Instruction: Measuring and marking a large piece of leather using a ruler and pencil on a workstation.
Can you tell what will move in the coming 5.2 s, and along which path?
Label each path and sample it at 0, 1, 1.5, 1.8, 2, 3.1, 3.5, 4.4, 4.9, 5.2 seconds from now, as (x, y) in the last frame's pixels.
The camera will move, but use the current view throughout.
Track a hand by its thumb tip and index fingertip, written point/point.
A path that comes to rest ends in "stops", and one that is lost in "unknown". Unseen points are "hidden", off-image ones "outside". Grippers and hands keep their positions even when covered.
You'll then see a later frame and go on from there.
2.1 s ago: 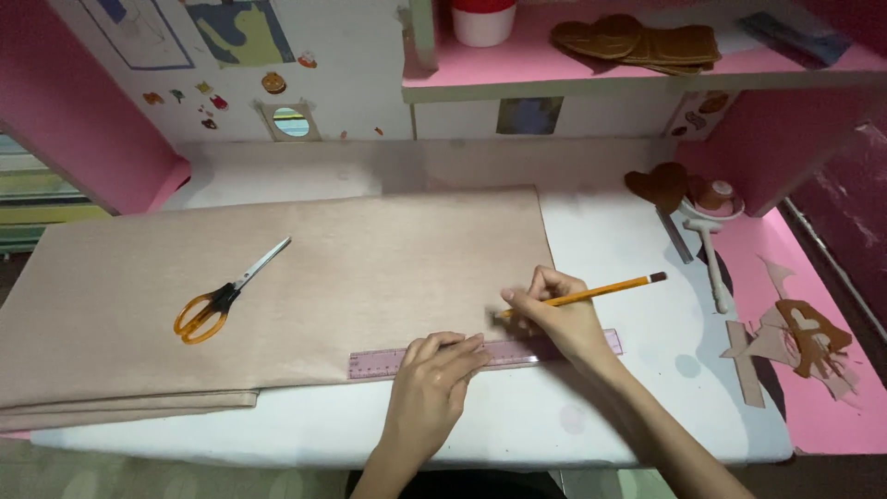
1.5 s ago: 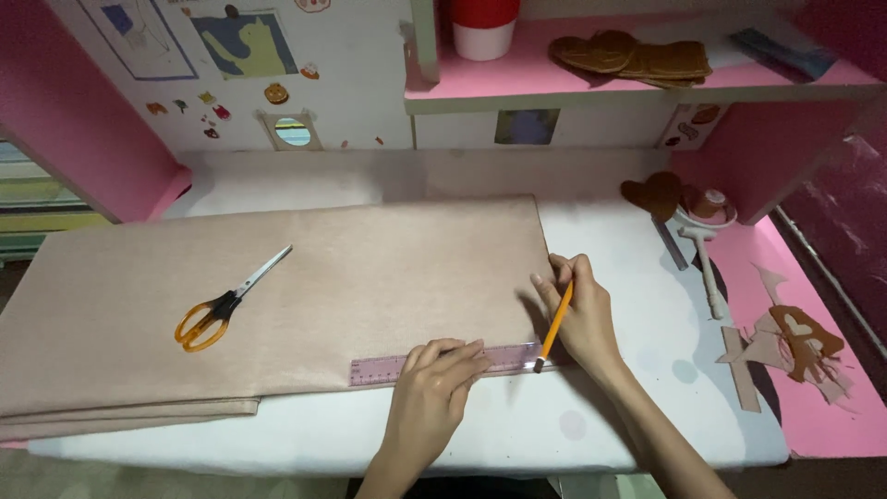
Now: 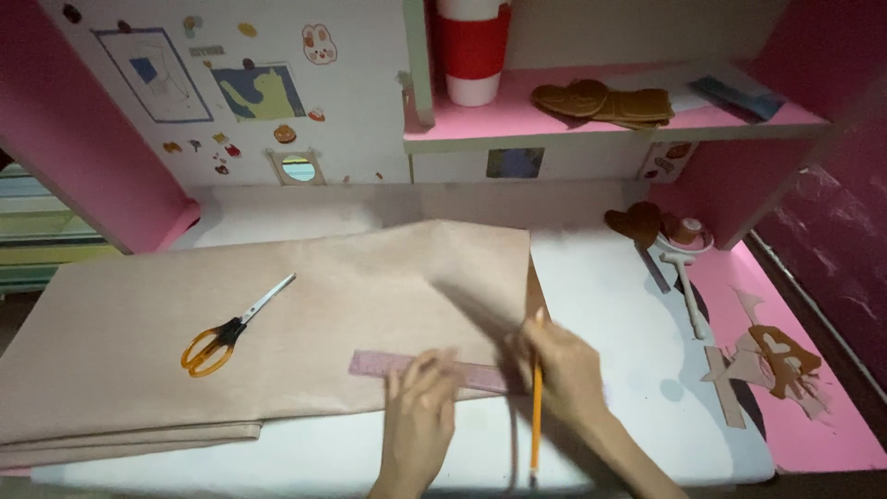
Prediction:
orange pencil: (536, 402) (475, 314) (475, 314) (475, 314) (475, 314) (475, 314) (475, 314) (475, 314) (475, 314) hidden
pink transparent ruler: (478, 377) (461, 354) stops
brown leather heart piece: (571, 97) (575, 55) (776, 54) (781, 80) (808, 80) (506, 253) (515, 254) (531, 255) stops
blue and gray sandpaper piece: (736, 97) (736, 97) (736, 97) (723, 89) (728, 82) (453, 246) (452, 235) (487, 248) (491, 251) (494, 252)
left hand: (447, 394)/(464, 386) (608, 464)/(613, 406) unknown
right hand: (519, 346)/(528, 355) (597, 87)/(587, 79) (815, 64)/(822, 61) (819, 89)/(820, 90) (837, 95)/(828, 90) (491, 241)/(502, 249) (493, 252)/(501, 254) (511, 245)/(509, 260) (505, 256)/(504, 269) (508, 255)/(506, 268)

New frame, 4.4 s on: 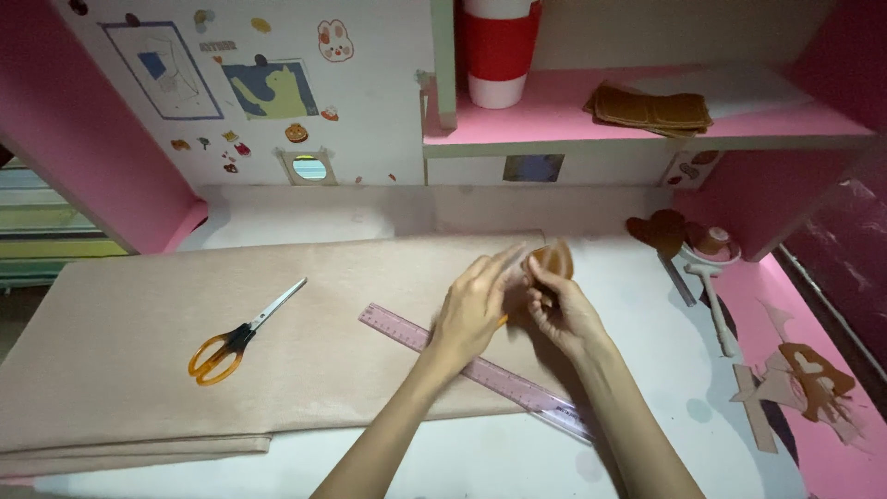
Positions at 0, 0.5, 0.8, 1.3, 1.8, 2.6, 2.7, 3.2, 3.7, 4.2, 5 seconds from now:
brown leather heart piece: (550, 266) (545, 267) (549, 266) (564, 265) (563, 265) (550, 263) (551, 262) (565, 263) (539, 267) (539, 268) (526, 282)
blue and gray sandpaper piece: (510, 263) (514, 267) (517, 268) (536, 287) (535, 286) (515, 271) (518, 273) (535, 285) (520, 270) (513, 263) (507, 260)
left hand: (503, 276)/(523, 249) (498, 279)/(526, 254) (497, 279)/(525, 253) (514, 300)/(551, 274) (510, 300)/(543, 278) (496, 291)/(528, 255) (495, 293)/(530, 258) (515, 301)/(552, 273) (499, 287)/(533, 255) (492, 281)/(522, 248) (497, 269)/(522, 242)
right hand: (530, 256)/(527, 271) (522, 267)/(521, 280) (526, 266)/(523, 279) (542, 262)/(544, 275) (534, 267)/(543, 277) (527, 269)/(536, 280) (529, 270)/(540, 280) (543, 260)/(549, 276) (525, 271)/(531, 286) (525, 260)/(533, 282) (524, 257)/(517, 285)

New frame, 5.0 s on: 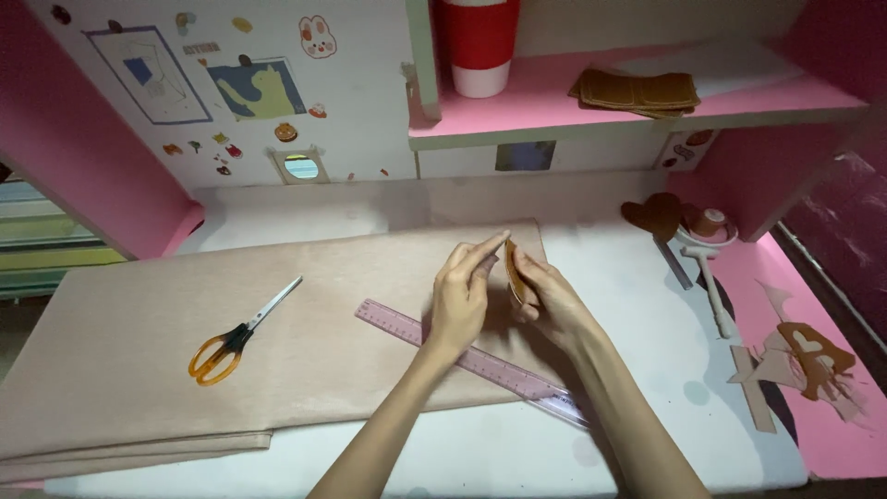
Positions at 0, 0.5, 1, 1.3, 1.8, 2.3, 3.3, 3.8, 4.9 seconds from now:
brown leather heart piece: (517, 272) (528, 270) (522, 276) (527, 274) (542, 264) (546, 265) (523, 282) (525, 281) (508, 273)
blue and gray sandpaper piece: (493, 251) (499, 256) (496, 252) (488, 253) (498, 259) (484, 252) (466, 248) (478, 253) (468, 250)
left hand: (486, 260)/(510, 232) (489, 263)/(517, 240) (486, 261)/(504, 239) (488, 264)/(499, 245) (499, 264)/(515, 253) (485, 256)/(498, 237) (485, 258)/(481, 228) (497, 260)/(498, 236) (473, 250)/(479, 222)
right hand: (514, 247)/(508, 275) (526, 244)/(511, 245) (514, 250)/(500, 250) (521, 246)/(506, 246) (538, 243)/(532, 256) (541, 243)/(541, 260) (512, 262)/(502, 271) (512, 261)/(512, 277) (493, 291)/(502, 276)

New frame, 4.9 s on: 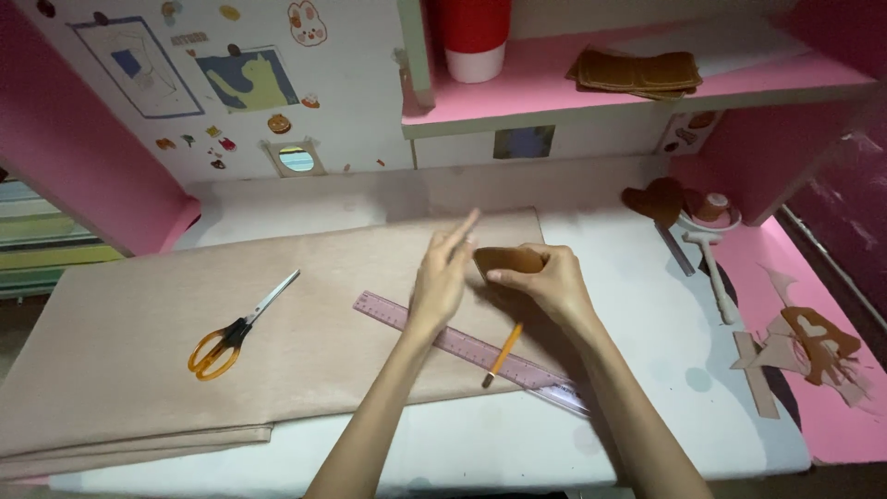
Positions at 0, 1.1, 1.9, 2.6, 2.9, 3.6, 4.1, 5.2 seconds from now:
brown leather heart piece: (507, 262) (554, 242) (519, 252) (510, 264) (514, 260) (531, 258) (523, 270) (533, 267)
blue and gray sandpaper piece: (466, 238) (514, 251) (496, 235) (489, 234) (494, 236) (507, 245) (494, 239) (502, 242)
left hand: (471, 239)/(477, 211) (521, 268)/(522, 225) (490, 253)/(500, 219) (482, 242)/(501, 244) (486, 249)/(502, 255) (498, 258)/(513, 241) (486, 255)/(507, 251) (491, 260)/(508, 242)
right hand: (492, 281)/(502, 265) (539, 239)/(540, 245) (505, 259)/(506, 259) (499, 273)/(498, 269) (503, 261)/(505, 262) (536, 229)/(529, 227) (511, 244)/(506, 237) (526, 245)/(517, 244)

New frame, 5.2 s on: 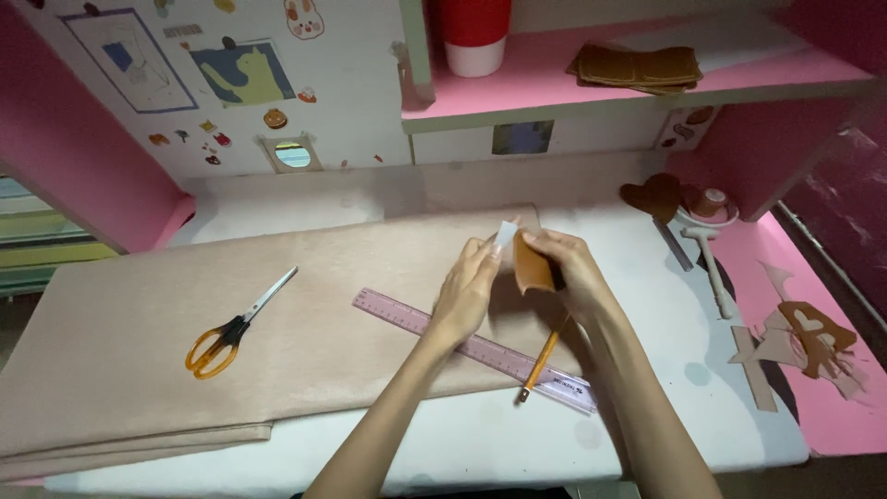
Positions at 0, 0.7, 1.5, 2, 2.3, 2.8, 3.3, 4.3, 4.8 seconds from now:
brown leather heart piece: (534, 262) (555, 245) (531, 253) (528, 273) (533, 273) (538, 258) (674, 197) (625, 61) (625, 61)
blue and gray sandpaper piece: (503, 237) (527, 249) (486, 248) (493, 242) (491, 248) (491, 252) (494, 258) (522, 285) (817, 15)
left hand: (492, 255)/(509, 237) (522, 266)/(539, 238) (479, 232)/(502, 257) (486, 237)/(508, 254) (484, 242)/(504, 260) (484, 246)/(505, 252) (495, 244)/(506, 233) (527, 261)/(549, 276) (493, 236)/(537, 247)
right hand: (527, 241)/(517, 239) (566, 222)/(560, 226) (524, 237)/(537, 231) (523, 237)/(516, 243) (518, 241)/(514, 245) (538, 227)/(531, 232) (696, 153)/(703, 153) (536, 263)/(536, 248) (816, 27)/(841, 11)

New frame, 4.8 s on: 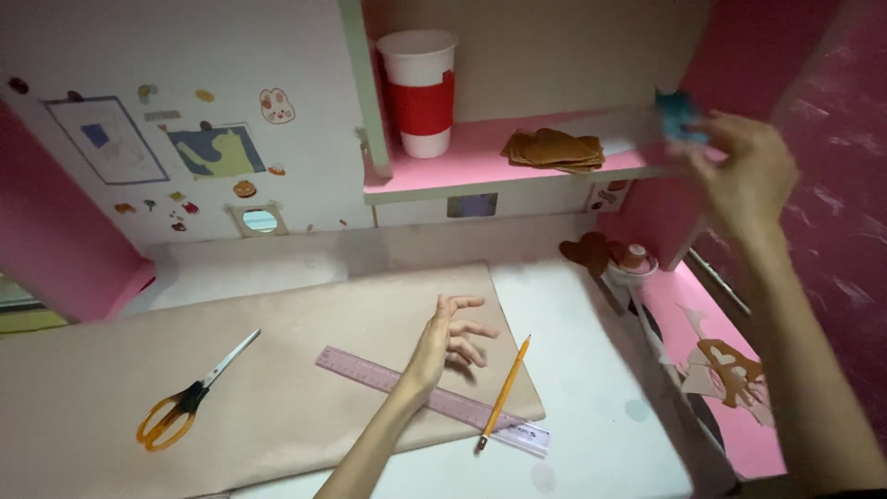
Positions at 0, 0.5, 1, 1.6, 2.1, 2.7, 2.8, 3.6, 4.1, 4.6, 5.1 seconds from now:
orange pencil: (506, 390) (483, 390) (362, 364) (564, 311) (618, 326) (618, 326) (618, 326) (618, 326) (618, 326) (618, 326) (584, 292)
pink transparent ruler: (432, 398) (432, 398) (431, 415) (422, 412) (431, 411) (402, 441) (387, 439) (138, 383) stops
orange-handled scissors: (197, 390) (197, 390) (197, 390) (197, 390) (197, 390) (197, 390) (197, 390) (195, 392) (189, 444) (193, 431) (193, 432)
blue and gray sandpaper piece: (678, 118) (660, 133) stops
left hand: (443, 296)/(484, 303) (481, 397)/(473, 389) (357, 377)/(364, 362) (508, 420)/(520, 408) (439, 445)/(476, 426) (404, 442)/(426, 445) (392, 449)/(407, 441) (224, 384)/(209, 370) (213, 432)/(210, 423) (249, 395)/(240, 389) (406, 336)/(398, 297)
right hand: (669, 131)/(685, 120) (539, 296)/(534, 300) (481, 313)/(483, 295) (554, 300)/(563, 320) (556, 306)/(562, 308) (468, 263)/(491, 275) (466, 253)/(462, 259) (446, 334)/(448, 328) (436, 313)/(416, 323) (560, 301)/(571, 299) (589, 264)/(573, 259)

